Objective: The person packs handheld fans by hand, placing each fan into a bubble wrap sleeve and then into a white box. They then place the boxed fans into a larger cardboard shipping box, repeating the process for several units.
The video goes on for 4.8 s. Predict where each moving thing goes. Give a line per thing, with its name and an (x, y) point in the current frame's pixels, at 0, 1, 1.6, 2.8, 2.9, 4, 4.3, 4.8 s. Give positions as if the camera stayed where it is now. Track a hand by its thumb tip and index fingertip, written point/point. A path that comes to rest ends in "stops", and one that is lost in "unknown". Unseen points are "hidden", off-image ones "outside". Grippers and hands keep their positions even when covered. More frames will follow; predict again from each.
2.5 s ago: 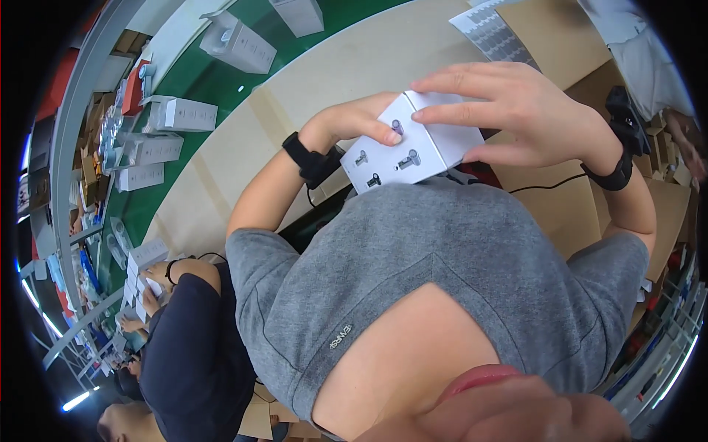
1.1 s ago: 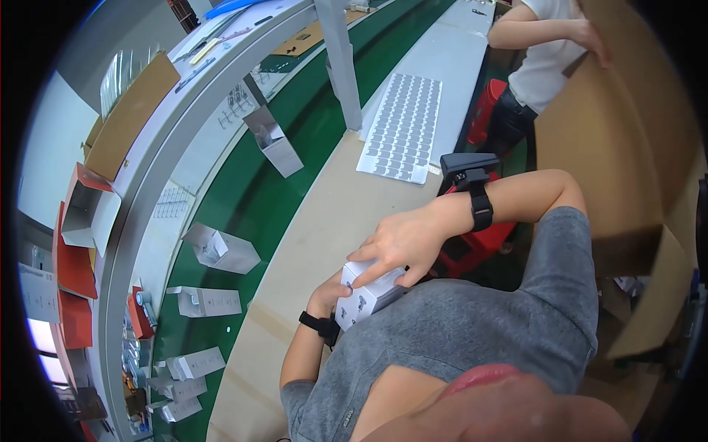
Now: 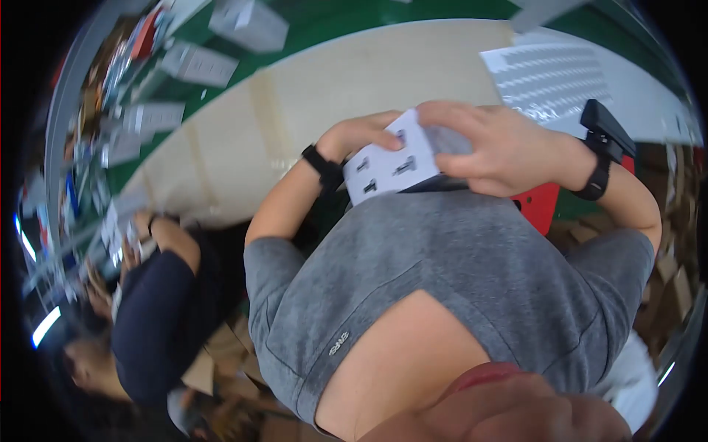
white fan box: (400, 160) (404, 89) (446, 88) (445, 81) (443, 82) (401, 56) (377, 63) (410, 54)
blue fan in bubble wrap: hidden hidden hidden (447, 87) (446, 88) (404, 74) (398, 75) (414, 61)
left hand: (399, 142)/(425, 126) (397, 84)/(388, 77) (423, 90)/(413, 72) (433, 111)/(442, 101) (431, 110)/(438, 100) (406, 93)/(377, 64) (405, 102)/(374, 67) (427, 82)/(375, 43)
right hand: (469, 175)/(452, 160) (463, 56)/(458, 43) (458, 135)/(455, 114) (477, 103)/(466, 95) (476, 106)/(466, 97) (461, 108)/(466, 89) (443, 114)/(441, 69) (423, 80)/(419, 59)

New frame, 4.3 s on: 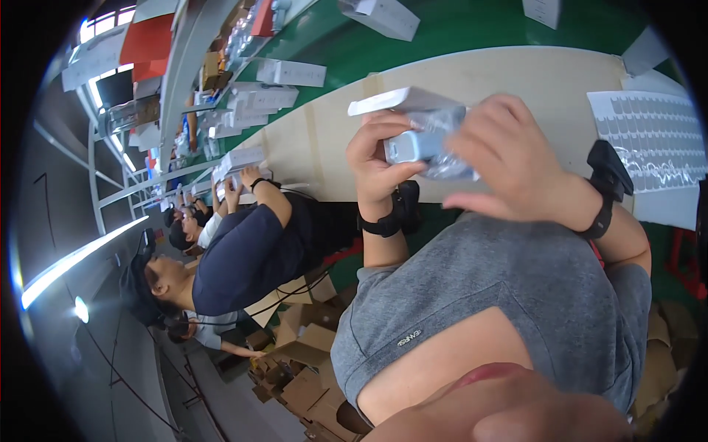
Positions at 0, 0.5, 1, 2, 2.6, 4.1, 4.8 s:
white fan box: (412, 127) (475, 97) (482, 91) (378, 120) (517, 185) (411, 359) outside
blue fan in bubble wrap: (426, 145) (477, 108) (476, 86) (333, 56) stops
small clear accessory packet: hidden hidden (477, 164) (432, 139) (499, 200) hidden hidden
left hand: (433, 169)/(409, 131) (481, 136)/(441, 81) (502, 127)/(471, 78) (396, 125)/(355, 123) (486, 159)/(522, 141) (476, 284)/(489, 281) (530, 225)/(533, 215)
right hand: (465, 188)/(459, 148) (487, 126)/(484, 103) (474, 82)/(468, 55) (433, 114)/(429, 84) (492, 208)/(514, 199) (408, 354)/(405, 370) outside

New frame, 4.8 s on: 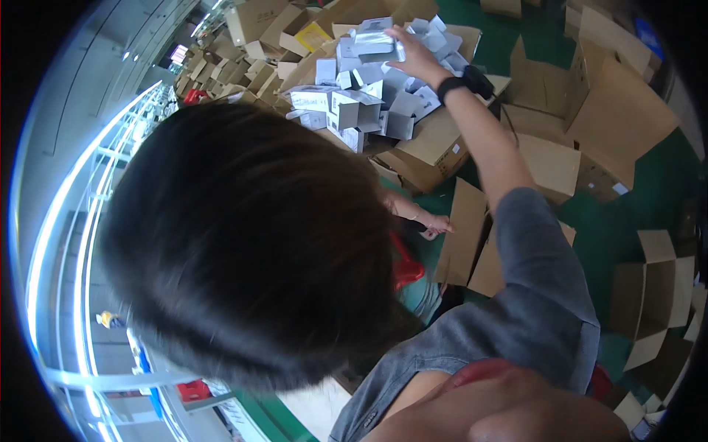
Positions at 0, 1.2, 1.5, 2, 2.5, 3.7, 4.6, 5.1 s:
large cardboard carton of white boxes: (487, 243) (488, 251) (486, 243) (468, 254) (331, 375) (254, 294) (269, 283) (264, 272)
left hand: (388, 325)/(385, 326) (507, 281)/(524, 293) (537, 292)/(544, 295) (501, 315)/(508, 312) (314, 404)/(327, 395) (275, 359)/(272, 350) (303, 323)/(306, 325) (254, 320)/(249, 324)
right hand: (393, 62)/(391, 31) (536, 248)/(547, 230) (547, 252)/(547, 259) (547, 275)/(545, 278) (349, 395)/(365, 406) (261, 241)/(279, 262) (293, 208)/(282, 187) (315, 220)/(308, 196)

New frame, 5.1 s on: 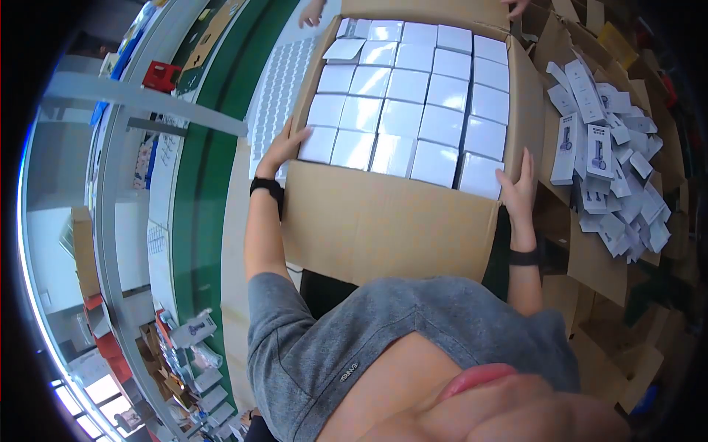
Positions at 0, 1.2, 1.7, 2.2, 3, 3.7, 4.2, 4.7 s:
white fan box: (451, 64) (451, 64) (451, 64) (451, 64) (449, 82) (339, 292) (276, 325) (246, 261)
left hand: (313, 128)/(296, 115) (418, 232)/(405, 220) (423, 229)/(410, 222) (382, 231)/(371, 213) (402, 252)/(396, 232) (363, 306)/(341, 240) (291, 328)/(283, 283) (260, 270)/(239, 242)
right hand: (502, 169)/(526, 149) (505, 188)/(535, 175) (508, 72)/(504, 61) (467, 105)/(445, 85) (467, 97)/(448, 64) (378, 275)/(329, 265) (285, 316)/(272, 309) (252, 261)/(236, 248)

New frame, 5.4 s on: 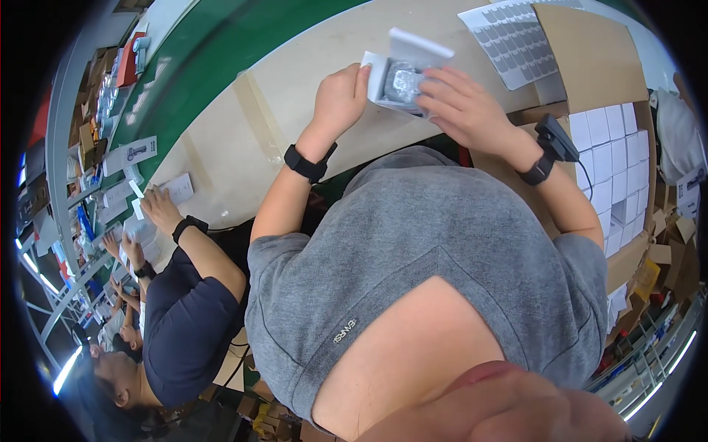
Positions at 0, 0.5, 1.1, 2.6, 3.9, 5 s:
white fan box: (404, 80) (413, 78) (405, 91) (374, 125) (227, 7) (178, 62)
blue fan in bubble wrap: (404, 84) (411, 87) (400, 88) (473, 137) hidden hidden
white fan box: hidden hidden hidden hidden (608, 177) (588, 239)
left hand: (368, 67)/(363, 79) (405, 100)/(405, 89) (392, 105)/(384, 100) (438, 126)/(434, 111) (292, 18)/(274, 21) (553, 175)/(600, 117)
right hand: (438, 113)/(429, 100) (436, 103)/(425, 92) (426, 94)/(429, 90) (484, 147)/(501, 115) (595, 181)/(606, 170) (601, 281)/(641, 234)

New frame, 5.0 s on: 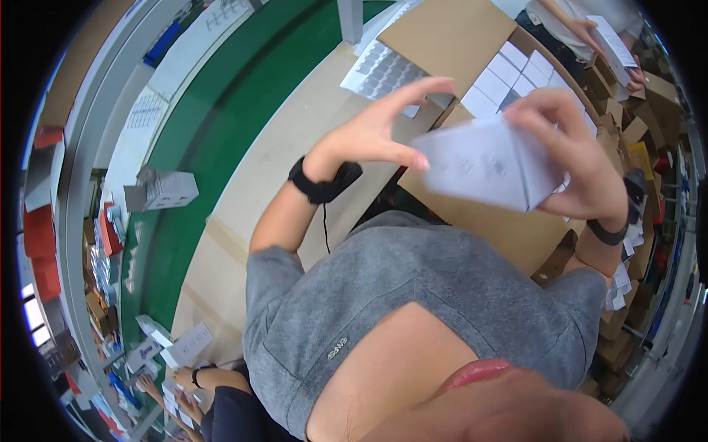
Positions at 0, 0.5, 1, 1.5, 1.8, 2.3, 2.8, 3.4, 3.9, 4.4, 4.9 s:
white fan box: (487, 164) (365, 147) (354, 161) (358, 146) (355, 152) (328, 148) (336, 156) (353, 148) (349, 141) (346, 135) (344, 138)
left hand: (435, 149)/(439, 81) (380, 165)/(370, 113) (366, 179)/(361, 129) (359, 172)/(352, 121) (343, 183)/(333, 127) (337, 180)/(308, 144) (317, 134)/(320, 144) (350, 162)/(346, 146) (343, 163)/(342, 154) (340, 170)/(336, 165) (338, 157)/(335, 152)
right hand: (539, 181)/(512, 119) (428, 140)/(401, 100) (407, 155)/(380, 121) (392, 149)/(373, 114) (392, 158)/(374, 124) (361, 124)/(340, 98) (363, 171)/(335, 155) (372, 157)/(362, 146) (372, 135)/(371, 132) (356, 135)/(355, 131) (355, 155)/(353, 142)

